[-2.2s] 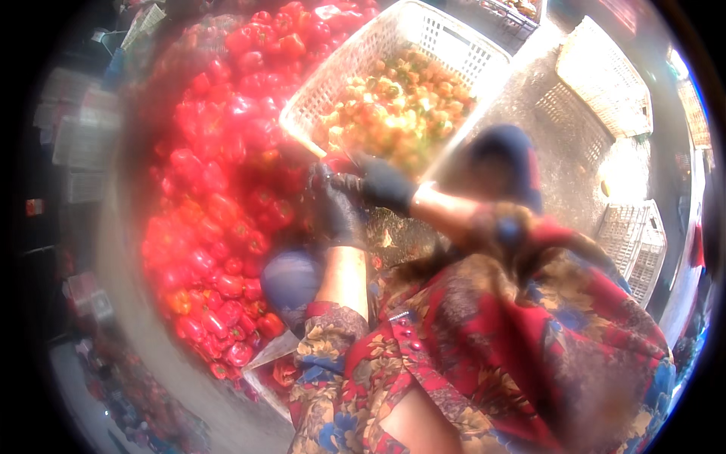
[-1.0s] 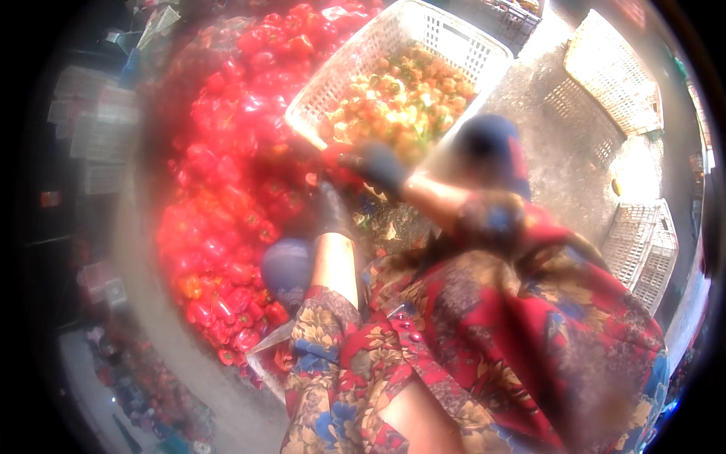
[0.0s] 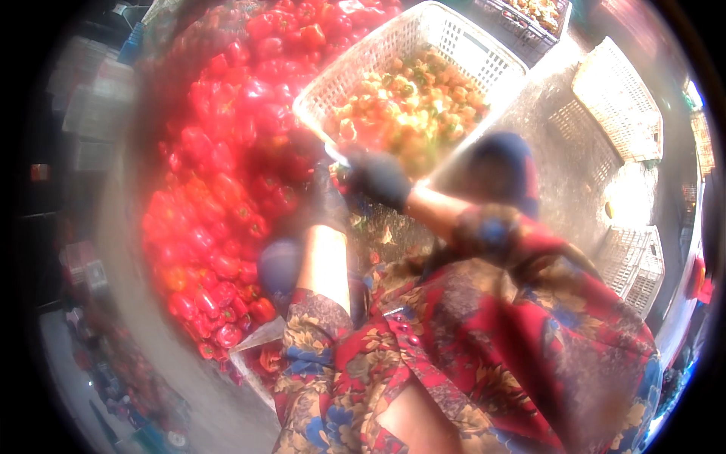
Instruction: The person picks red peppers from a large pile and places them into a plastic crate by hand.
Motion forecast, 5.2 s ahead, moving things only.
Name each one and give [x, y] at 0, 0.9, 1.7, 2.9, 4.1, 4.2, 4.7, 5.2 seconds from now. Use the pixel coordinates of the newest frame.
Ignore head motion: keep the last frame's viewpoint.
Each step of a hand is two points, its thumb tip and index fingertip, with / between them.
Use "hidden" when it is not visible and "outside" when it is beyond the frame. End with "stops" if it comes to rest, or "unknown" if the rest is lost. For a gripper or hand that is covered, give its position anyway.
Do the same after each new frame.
small knife: [347, 170] [418, 103] [354, 118] [330, 145] [375, 128] [385, 122] [399, 104] [335, 121]
red bell pepper: [331, 173] [320, 171] [295, 432] [307, 401] hidden hidden hidden hidden
red bell pepper: hidden hidden hidden hidden [225, 187] [228, 189] [247, 173] [328, 147]
left hand: [326, 163]/[335, 159] [306, 166]/[307, 158] [283, 447]/[284, 440] [318, 399]/[315, 403] [233, 179]/[210, 186] [230, 180]/[216, 187] [255, 172]/[245, 155] [299, 140]/[309, 139]
right hand: [346, 178]/[348, 165] [404, 108]/[390, 115] [373, 150]/[353, 136] [360, 196]/[336, 174] [370, 148]/[376, 147] [372, 141]/[380, 141] [390, 106]/[390, 115] [335, 137]/[338, 145]

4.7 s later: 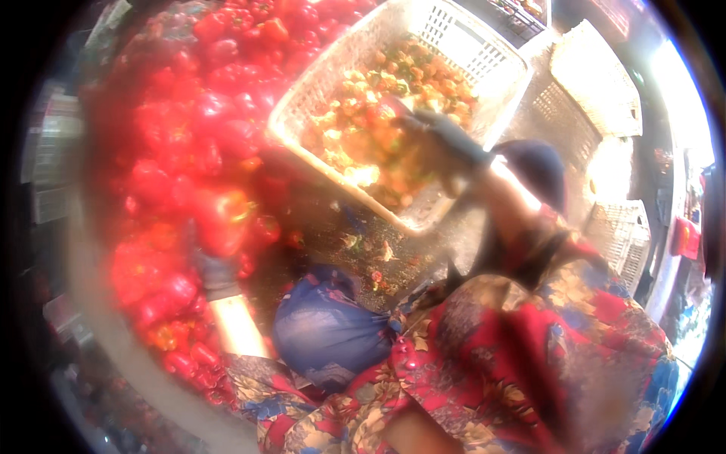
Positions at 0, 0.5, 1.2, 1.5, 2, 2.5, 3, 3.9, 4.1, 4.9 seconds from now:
small knife: [406, 113] [332, 144] [351, 184] [359, 207] [372, 183] [357, 175] [375, 172] [359, 201] [353, 186] [329, 181]
red bell pepper: [223, 220] [323, 175] [322, 179] [329, 190] [325, 180] [328, 178] [338, 178] [337, 193] [340, 186] [324, 187]
left hand: [233, 218]/[215, 197] [287, 173]/[295, 166] [293, 162]/[303, 153] [301, 173]/[320, 167] [312, 169]/[329, 167] [302, 182]/[320, 170] [290, 187]/[314, 173] [303, 175]/[320, 169] [314, 180]/[330, 174] [314, 186]/[315, 181]
right hand: [399, 118]/[392, 126] [337, 166]/[337, 173] [361, 208]/[352, 206] [366, 218]/[358, 219] [363, 190]/[361, 163] [339, 175]/[338, 155] [360, 183]/[365, 150] [365, 208]/[361, 206] [367, 203]/[362, 201] [338, 190]/[338, 185]

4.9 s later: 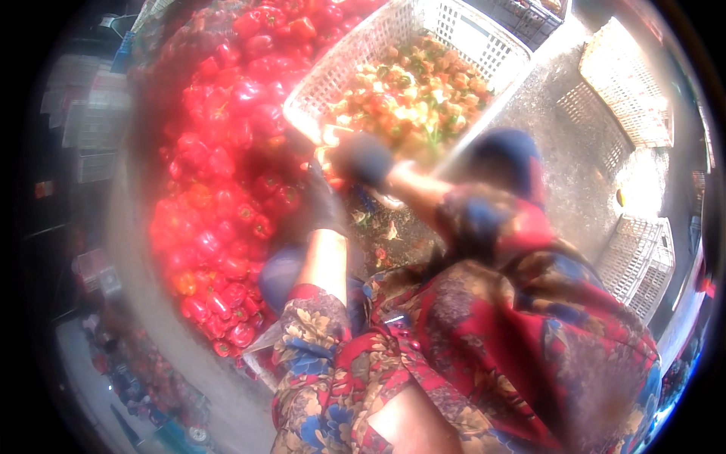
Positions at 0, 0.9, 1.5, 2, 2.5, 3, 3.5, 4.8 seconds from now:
small knife: [338, 157] [338, 130] [338, 109] [265, 253] [227, 375] [226, 337] [224, 160] [367, 98]
red bell pepper: [334, 161] [338, 167] [318, 165] [213, 201] [276, 425] hidden hidden hidden
left hand: [325, 160]/[329, 156] [322, 168]/[308, 162] [329, 165]/[303, 146] [201, 209]/[194, 205] [281, 423]/[276, 418] [326, 408]/[327, 409] [309, 396]/[299, 402] [341, 394]/[332, 407]
right hand: [345, 165]/[347, 161] [360, 148]/[360, 144] [359, 137]/[339, 106] [251, 135]/[249, 129] [242, 387]/[243, 376] [240, 340]/[233, 335] [237, 156]/[211, 171] [375, 117]/[364, 103]

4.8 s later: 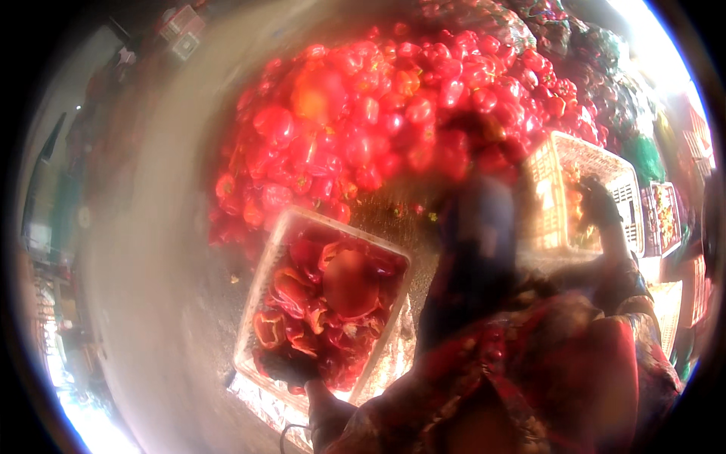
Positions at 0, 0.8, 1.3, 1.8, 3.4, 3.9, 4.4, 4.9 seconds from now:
small knife: [585, 182] [566, 180] [579, 170] [511, 128] [557, 216] [580, 207] [566, 216] [557, 230]
red bell pepper: hidden hidden [298, 158] [396, 132] [529, 194] [534, 196] [547, 202] [541, 201]
left hand: [286, 348]/[262, 351] [304, 178]/[281, 164] [309, 162]/[285, 152] [382, 123]/[386, 124] [530, 166]/[530, 168] [546, 197]/[539, 190] [550, 178]/[544, 185] [530, 176]/[533, 186]
right hand: [580, 194]/[578, 181] [568, 187]/[565, 174] [574, 187]/[571, 178] [503, 137]/[498, 130] [551, 226]/[545, 224] [586, 203]/[581, 204] [566, 205]/[558, 201] [563, 203]/[547, 199]

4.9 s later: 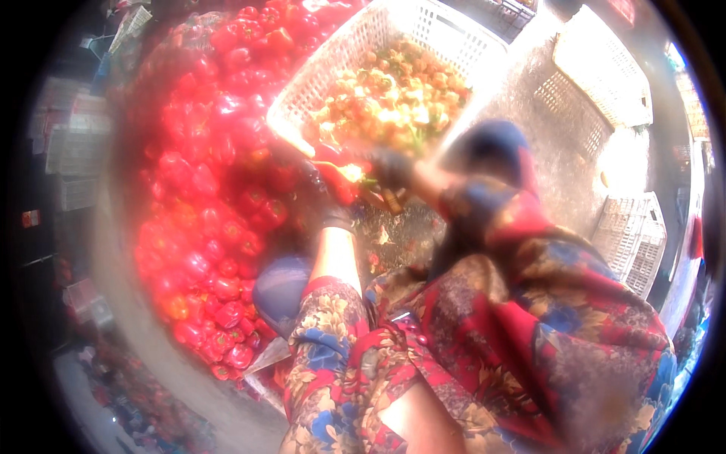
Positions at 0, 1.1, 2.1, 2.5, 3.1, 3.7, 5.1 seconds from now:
small knife: [377, 182] [330, 183] [337, 160] [356, 108] [180, 245] hidden [400, 92]
red bell pepper: [337, 173] [321, 179] [323, 173] [309, 163] [198, 261] [286, 426] hidden
left hand: [305, 167]/[324, 157] [302, 169]/[322, 167] [307, 172]/[304, 166] [301, 157]/[261, 144] [174, 262]/[175, 246] [277, 432]/[272, 426] [279, 391]/[272, 389]
right hand: [348, 158]/[338, 166] [349, 201]/[323, 184] [336, 169]/[329, 169] [337, 119]/[336, 92] [194, 261]/[186, 240] [276, 413]/[284, 407] [403, 107]/[390, 92]

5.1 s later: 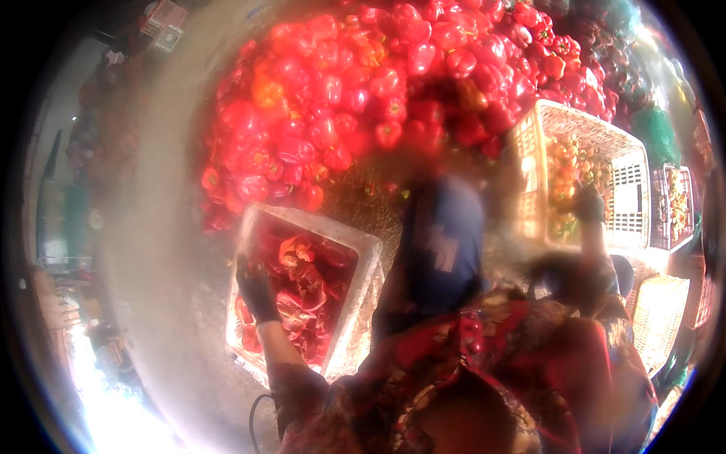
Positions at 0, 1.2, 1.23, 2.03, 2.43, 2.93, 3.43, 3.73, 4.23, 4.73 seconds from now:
small knife: [579, 188] [596, 141] [595, 141] [565, 136] [503, 139] [486, 89] [538, 169] [545, 197] [546, 189] [534, 198]
red bell pepper: [337, 159] [337, 159] [337, 159] [348, 174] [350, 155] [470, 93] [539, 160] [544, 183] [556, 186] [527, 175]
left hand: [262, 262]/[255, 254] [312, 174]/[296, 169] [316, 175]/[299, 171] [331, 177]/[347, 180] [325, 153]/[345, 150] [439, 69]/[462, 80] [516, 121]/[529, 136] [529, 141]/[533, 151] [554, 169]/[528, 149] [500, 144]/[512, 157]
right hand: [570, 197]/[574, 181] [577, 175]/[572, 163] [575, 174]/[571, 162] [547, 168]/[542, 151] [511, 156]/[501, 156] [479, 109]/[474, 108] [540, 189]/[536, 183] [537, 202]/[534, 204] [542, 192]/[534, 191] [530, 214]/[525, 206]

